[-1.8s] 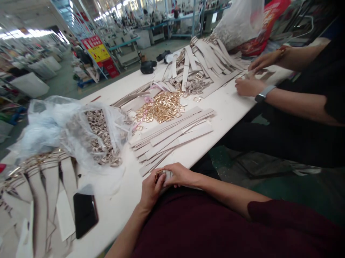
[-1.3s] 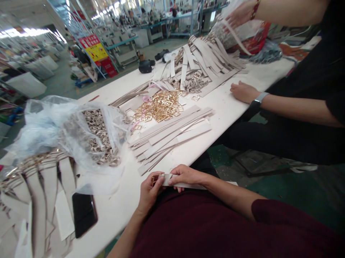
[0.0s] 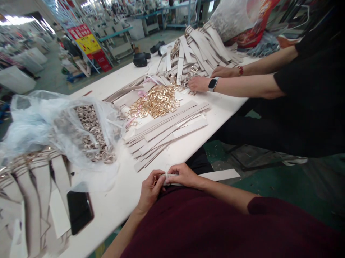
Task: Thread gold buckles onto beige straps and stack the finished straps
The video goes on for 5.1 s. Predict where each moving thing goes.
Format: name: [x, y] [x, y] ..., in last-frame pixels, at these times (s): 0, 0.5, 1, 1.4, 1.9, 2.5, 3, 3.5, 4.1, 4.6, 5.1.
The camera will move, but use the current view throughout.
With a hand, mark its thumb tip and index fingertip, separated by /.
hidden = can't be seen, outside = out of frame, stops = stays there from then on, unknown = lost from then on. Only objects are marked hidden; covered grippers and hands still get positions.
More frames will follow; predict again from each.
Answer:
beige strap with gold buckle: [203, 177] [203, 180] [198, 182] [190, 177] [107, 213] hidden hidden hidden hidden hidden hidden
beige strap: hidden hidden hidden hidden hidden hidden [172, 120] [204, 149] [179, 184] [193, 164] [153, 155]
small beige keeper loop: hidden hidden hidden hidden hidden hidden hidden hidden hidden [99, 156] [123, 156]
left hand: [165, 177]/[163, 175] [171, 186]/[170, 171] [161, 192]/[162, 182] [153, 182]/[158, 180] [37, 195]/[48, 191] [110, 150]/[114, 149] [147, 138]/[145, 134] [140, 162]/[138, 161] [155, 176]/[155, 173] [109, 157]/[107, 155] unknown
right hand: [167, 182]/[170, 180] [166, 179]/[170, 178] [164, 183]/[168, 183] [158, 176]/[161, 177] [152, 185]/[152, 183] [156, 180]/[154, 180] [158, 178]/[154, 177] [165, 156]/[163, 154] [154, 175]/[157, 184] [158, 163]/[158, 165] [158, 159]/[158, 163]

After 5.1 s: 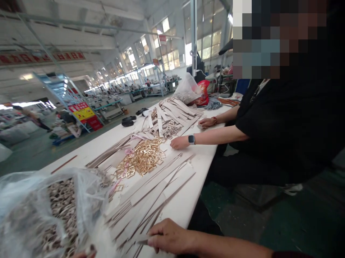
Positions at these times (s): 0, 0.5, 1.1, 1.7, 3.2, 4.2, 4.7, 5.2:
beige strap: [143, 239] [145, 245] [200, 246] [155, 249] hidden [154, 231] [157, 238] [162, 237]
gold buckle: hidden hidden hidden hidden [107, 192] [122, 230] [131, 238] [138, 242]
small beige keeper loop: [103, 254] [136, 243] [140, 254] [142, 250] hidden [161, 233] [166, 238] [171, 237]
right hand: [150, 246]/[151, 252] [149, 246]/[148, 254] outside outside/[146, 239] unknown

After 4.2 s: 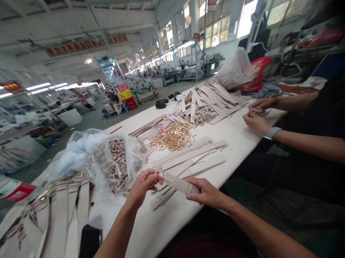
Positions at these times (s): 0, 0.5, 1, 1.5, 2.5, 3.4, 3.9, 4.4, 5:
beige strap: [184, 186] [186, 191] [189, 193] [189, 202] [171, 198] [170, 206] [169, 211] [159, 188] [171, 180]
gold buckle: [161, 177] [165, 185] [170, 190] [176, 200] hidden hidden [157, 211] [140, 204] [141, 202]
small beige keeper loop: [190, 189] [193, 194] [197, 196] [193, 203] hidden hidden hidden hidden hidden
left hand: [158, 174]/[158, 175] [166, 182]/[166, 182] [168, 187]/[168, 189] [177, 199]/[178, 197] [175, 200]/[174, 201] unknown
right hand: [188, 199]/[180, 185] [193, 203]/[186, 192] [197, 204]/[189, 195] [193, 213]/[186, 204] [177, 200]/[184, 208] unknown

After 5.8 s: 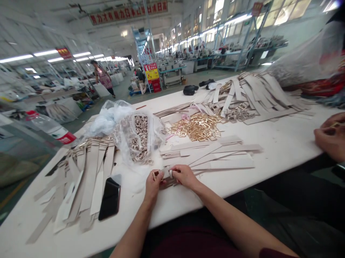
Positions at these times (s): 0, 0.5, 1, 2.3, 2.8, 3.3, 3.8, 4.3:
beige strap: [191, 157] [189, 157] [186, 155] [194, 153] [199, 153] [218, 173] [197, 208] [238, 240]
gold buckle: [156, 176] [155, 177] [159, 180] [166, 176] [166, 171] [171, 175] [182, 199] hidden
small beige keeper loop: [170, 173] [168, 174] [170, 175] [174, 176] [175, 170] [182, 176] [190, 205] hidden
left hand: [162, 173]/[161, 174] [162, 175]/[160, 175] [166, 178]/[165, 177] [173, 176]/[172, 173] [172, 169]/[172, 168] [181, 174]/[180, 173] [189, 201]/[190, 199] [191, 210]/[193, 211]
right hand: [172, 173]/[169, 174] [170, 172]/[171, 175] [171, 173]/[173, 173] [178, 177]/[177, 179] [180, 177]/[178, 168] [188, 186]/[185, 172] [189, 214]/[186, 202] [193, 215]/[191, 209]

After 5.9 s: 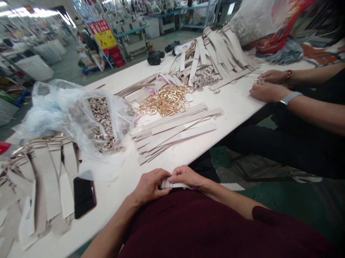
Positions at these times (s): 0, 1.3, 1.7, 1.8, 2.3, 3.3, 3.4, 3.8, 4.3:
beige strap: [201, 187] outside outside outside hidden hidden hidden hidden hidden
beige strap: hidden hidden hidden hidden [183, 118] [182, 172] [180, 172] [178, 176] [170, 175]
left hand: [170, 189]/[171, 180] outside [64, 161]/[63, 156] [98, 151]/[99, 146] [154, 130]/[153, 126] [164, 165]/[164, 160] [162, 167]/[162, 162] [157, 164]/[160, 165] [108, 148]/[111, 146]

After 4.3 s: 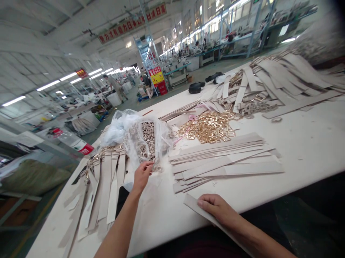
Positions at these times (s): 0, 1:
left hand: [153, 166]/[155, 165] [189, 198]/[191, 191]

